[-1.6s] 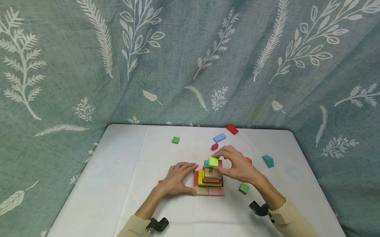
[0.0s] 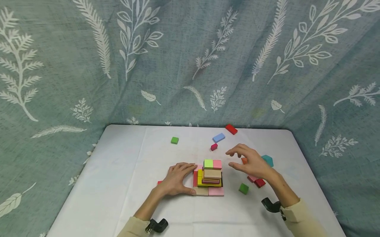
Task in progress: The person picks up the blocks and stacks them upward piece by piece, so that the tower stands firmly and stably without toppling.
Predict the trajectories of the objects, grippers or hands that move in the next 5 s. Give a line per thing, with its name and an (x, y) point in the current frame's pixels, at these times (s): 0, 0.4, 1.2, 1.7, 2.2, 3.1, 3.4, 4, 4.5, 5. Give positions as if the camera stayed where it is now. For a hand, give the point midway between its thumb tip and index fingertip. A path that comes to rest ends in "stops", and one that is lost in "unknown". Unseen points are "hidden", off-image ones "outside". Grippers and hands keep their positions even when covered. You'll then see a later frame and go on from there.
pink square block: (252, 178) (252, 178) (253, 177) (249, 172) (227, 171) (218, 174) stops
right hand: (220, 161) (239, 174) (244, 177) (241, 171) (220, 172) (211, 177) (210, 177) (218, 172) (251, 177) (253, 181)

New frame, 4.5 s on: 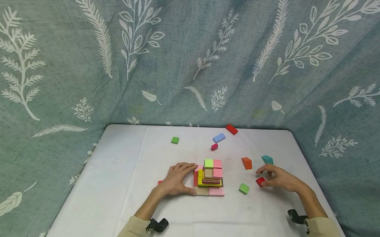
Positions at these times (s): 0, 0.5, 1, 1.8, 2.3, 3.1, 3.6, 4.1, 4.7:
red square block: (261, 182) (261, 182) (259, 180) (221, 167) (211, 172) stops
right hand: (251, 177) (253, 181) (251, 179) (214, 170) (203, 174) (201, 175) (201, 175) (202, 175) (229, 159)

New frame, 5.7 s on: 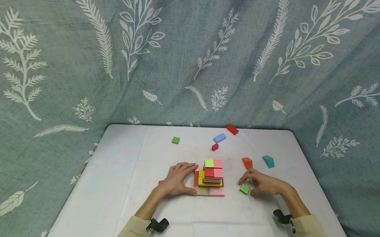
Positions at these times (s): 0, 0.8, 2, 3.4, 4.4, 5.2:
green square block: (245, 189) (235, 166) (218, 162) stops
magenta square block: (215, 147) (215, 147) (215, 147) (216, 152) (209, 154) (208, 162)
right hand: (237, 188) (227, 167) (211, 161) (210, 151) (203, 155) (201, 163)

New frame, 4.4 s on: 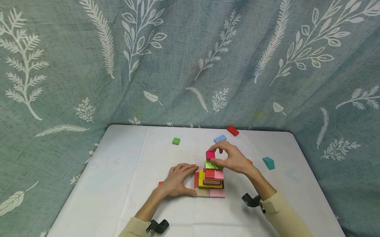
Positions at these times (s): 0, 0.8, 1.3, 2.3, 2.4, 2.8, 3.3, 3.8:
right hand: (203, 155) (202, 164) (204, 163) (209, 163) (209, 163) (210, 163) (220, 171) (214, 182)

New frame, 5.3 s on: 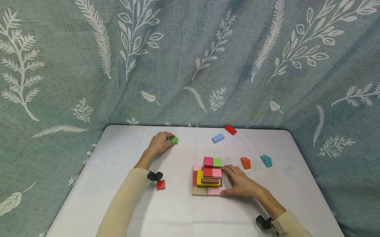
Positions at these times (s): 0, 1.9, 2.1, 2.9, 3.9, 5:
green square block: (175, 140) (209, 171) stops
red square block: (161, 185) (161, 185) (161, 185) hidden (164, 179) (220, 175)
left hand: (168, 140) (201, 172) (201, 172) (171, 178) (162, 178) (217, 175)

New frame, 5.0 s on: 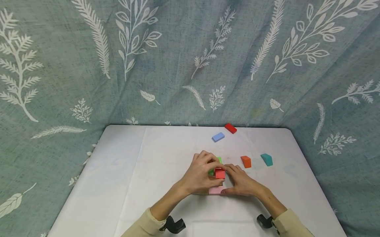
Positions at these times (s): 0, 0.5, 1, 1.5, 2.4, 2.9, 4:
left hand: (217, 174) (215, 172) (215, 171) (193, 165) (189, 178) stops
right hand: (212, 179) (212, 178) (213, 179) (213, 180) (215, 169) (218, 138) (217, 140)

